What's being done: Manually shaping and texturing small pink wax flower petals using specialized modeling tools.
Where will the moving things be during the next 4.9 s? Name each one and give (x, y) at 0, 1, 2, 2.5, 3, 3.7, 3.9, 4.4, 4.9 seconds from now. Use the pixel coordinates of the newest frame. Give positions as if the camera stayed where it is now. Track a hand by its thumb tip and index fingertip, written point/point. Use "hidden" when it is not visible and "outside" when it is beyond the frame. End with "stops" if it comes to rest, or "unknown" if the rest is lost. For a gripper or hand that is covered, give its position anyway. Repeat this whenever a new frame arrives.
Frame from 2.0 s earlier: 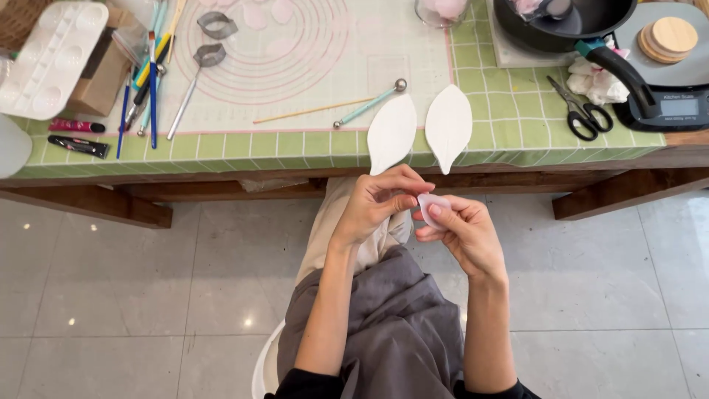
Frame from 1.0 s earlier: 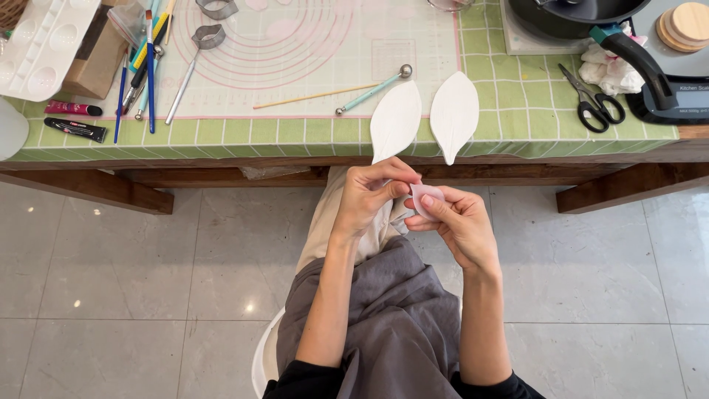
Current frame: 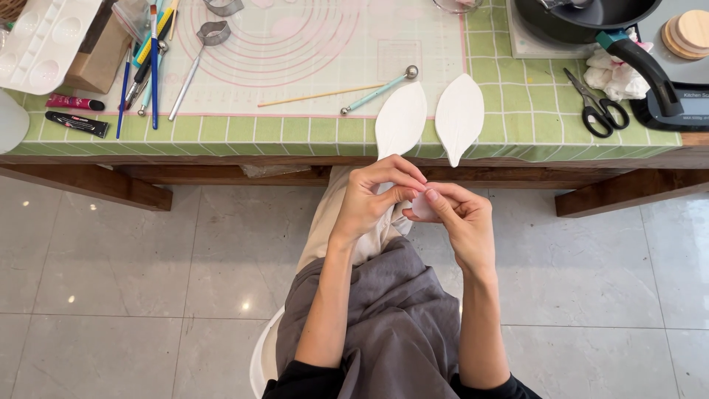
pink wax petal: (423, 205) (432, 186) (430, 175) (433, 173) (429, 177) outside outside outside outside
left hand: (416, 193)/(421, 186) (421, 182)/(420, 173) (423, 178)/(418, 165) (418, 175)/(417, 164) (421, 184)/(417, 163) outside outside outside (356, 8)/(365, 9)
right hand: (432, 193)/(419, 186) (451, 180)/(436, 166) (438, 183)/(438, 171) (434, 186)/(440, 168) (438, 193)/(440, 175) (494, 68)/(497, 54) (498, 64)/(498, 55) (495, 67)/(500, 52) (499, 66)/(496, 57)

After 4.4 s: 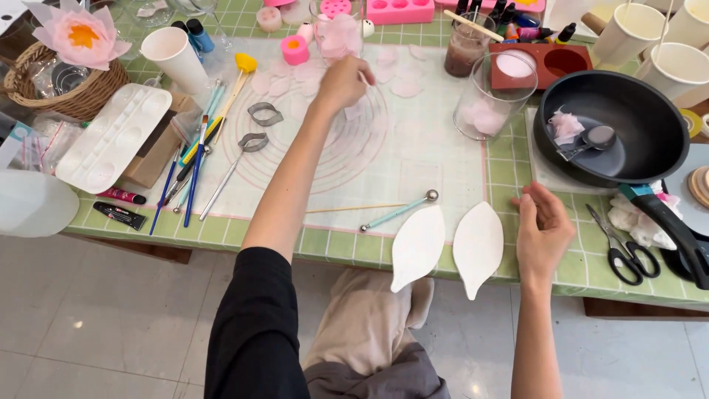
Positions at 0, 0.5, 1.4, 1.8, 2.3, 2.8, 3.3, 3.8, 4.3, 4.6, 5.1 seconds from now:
pink wax petal: hidden hidden hidden (404, 144) (473, 289) (476, 270) (479, 266) (481, 260) stops
white leaf-shaped veiner mold half: (418, 245) (418, 245) (418, 245) (418, 245) (418, 245) (418, 245) (418, 245) (418, 245) (418, 245) (430, 251) (441, 250)
left hand: (355, 86)/(367, 84) (387, 110)/(396, 111) (385, 111)/(389, 115) (401, 127)/(404, 123) (478, 267)/(482, 263) (485, 254)/(486, 249) (488, 249)/(489, 246) (485, 240)/(487, 225) (436, 226)/(438, 206) (434, 233)/(422, 221) (441, 218)/(448, 196)
right hand: (526, 198)/(532, 182) (531, 198)/(528, 187) (529, 201)/(526, 190) (534, 203)/(530, 193) (533, 289)/(528, 271) (493, 302)/(470, 293) (485, 293)/(468, 286) (485, 294)/(470, 286) (491, 296)/(473, 283) stops

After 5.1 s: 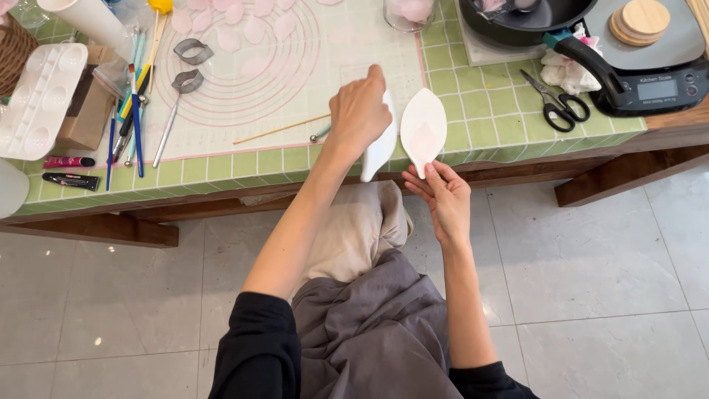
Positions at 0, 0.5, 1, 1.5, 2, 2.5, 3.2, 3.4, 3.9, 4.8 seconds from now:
white leaf-shaped veiner mold half: (380, 136) (428, 135) (418, 125) (426, 127) (427, 127) (413, 128) (409, 119) (411, 117) (415, 119) (418, 114)
white leaf-shaped veiner mold half: (423, 130) hidden hidden hidden hidden hidden (405, 148) (408, 148) (411, 143) (417, 134)
left hand: (373, 106)/(375, 84) (435, 94)/(437, 76) (444, 108)/(455, 82) (421, 97)/(414, 82) (405, 136)/(413, 118) (398, 162)/(403, 154) (400, 156)/(400, 141) (403, 157)/(402, 138) (400, 143)/(406, 138) (401, 137)/(400, 127)
right hand: (430, 165)/(419, 160) (434, 164)/(421, 160) (433, 165)/(419, 161) (440, 163)/(421, 164) (428, 164)/(418, 162) (427, 165)/(418, 165) (426, 150)/(415, 140) (430, 149)/(417, 138) (425, 160)/(418, 132) (432, 136)/(423, 125)

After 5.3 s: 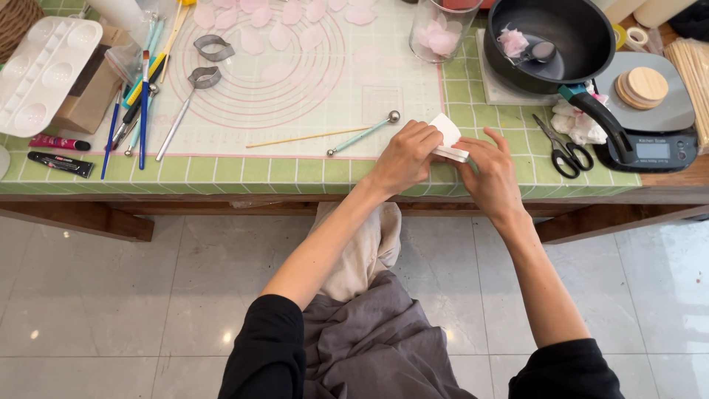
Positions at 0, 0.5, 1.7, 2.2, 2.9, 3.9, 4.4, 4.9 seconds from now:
left hand: (430, 153)/(439, 145) (428, 149)/(437, 141) (438, 160)/(450, 136) (441, 161)/(443, 143) (438, 148)/(443, 134) (424, 157)/(427, 156) (442, 172)/(431, 157) (445, 150)/(432, 152)
right hand: (462, 162)/(456, 146) (452, 166)/(455, 145) (449, 140)/(451, 134) (454, 133)/(452, 124) (451, 149)/(444, 127) (446, 156)/(437, 126) (448, 153)/(438, 138) (439, 158)/(441, 146)

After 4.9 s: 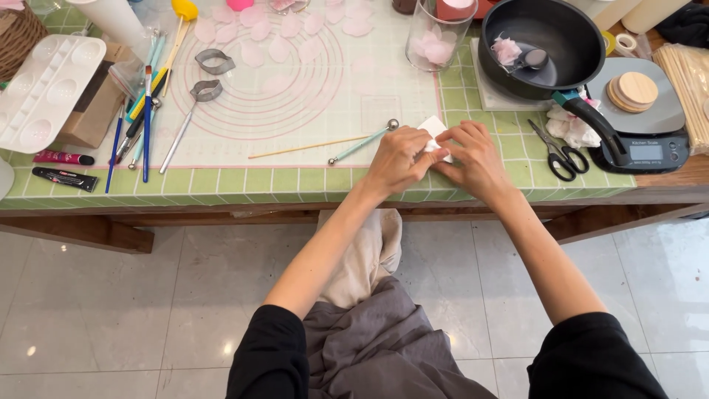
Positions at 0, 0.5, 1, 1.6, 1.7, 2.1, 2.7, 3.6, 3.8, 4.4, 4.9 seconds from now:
pink wax petal: hidden hidden hidden hidden hidden hidden hidden (434, 167) (443, 163) (455, 158) (445, 156)
white leaf-shaped veiner mold half: (433, 137) (439, 135) (440, 132) (435, 125) (434, 123) (435, 125) (434, 134) (416, 129) (407, 146) (390, 165) (390, 160)
white leaf-shaped veiner mold half: hidden hidden hidden hidden hidden hidden hidden (437, 159) (445, 156) (458, 154) (449, 152)
left hand: (444, 153)/(431, 155) (451, 155)/(434, 147) (432, 136)/(429, 129) (426, 130)/(424, 121) (426, 130)/(419, 120) (430, 133)/(420, 125) (431, 144)/(423, 152) (400, 127)/(406, 126) (383, 158)/(384, 145) (373, 194)/(371, 186) (430, 184)/(430, 166)
right hand: (438, 162)/(440, 149) (443, 157)/(441, 143) (437, 155)/(437, 138) (438, 147)/(436, 131) (442, 142)/(436, 130) (436, 141)/(439, 129) (475, 159)/(469, 143) (432, 198)/(432, 183) (442, 195)/(440, 181) (452, 185)/(449, 174) (445, 181)/(447, 172)

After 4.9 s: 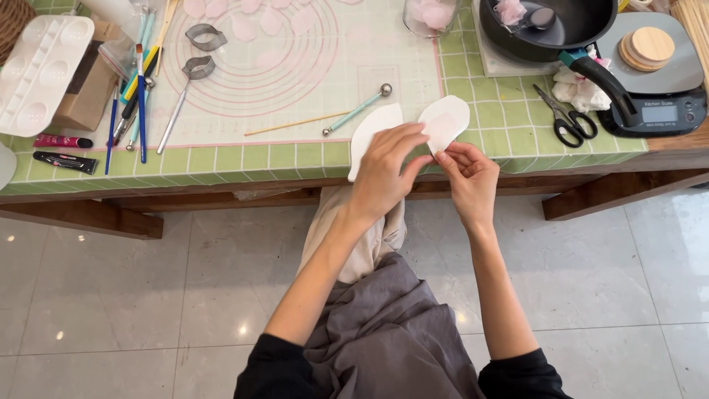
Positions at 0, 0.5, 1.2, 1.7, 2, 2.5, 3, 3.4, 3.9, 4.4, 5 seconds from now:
pink wax petal: (441, 129) (440, 133) (440, 141) (444, 161) (461, 203) (466, 222) (448, 222) (438, 227) (442, 232) (449, 225) (455, 231)
teal ball-tipped modeling tool: (357, 111) (357, 111) (357, 111) (357, 111) (357, 111) (370, 109) (416, 211) (411, 235) (411, 235) (416, 231) (420, 235)
left hand: (424, 158)/(423, 138) (416, 150)/(413, 131) (428, 144)/(429, 138) (446, 160)/(448, 156) (466, 244)/(469, 230) (362, 117)/(358, 114) (401, 215)/(393, 210) (399, 235)/(394, 230) (409, 240)/(395, 229) (413, 232)/(399, 236) (419, 237)/(404, 238)
right hand: (441, 155)/(444, 145) (422, 152)/(422, 146) (436, 179)/(435, 168) (527, 176)/(467, 149) (535, 184)/(465, 143) (545, 196)/(474, 150) (515, 186)/(436, 156) (508, 193)/(423, 163) (504, 192)/(433, 166) (497, 188)/(441, 167) (465, 227)/(447, 161)

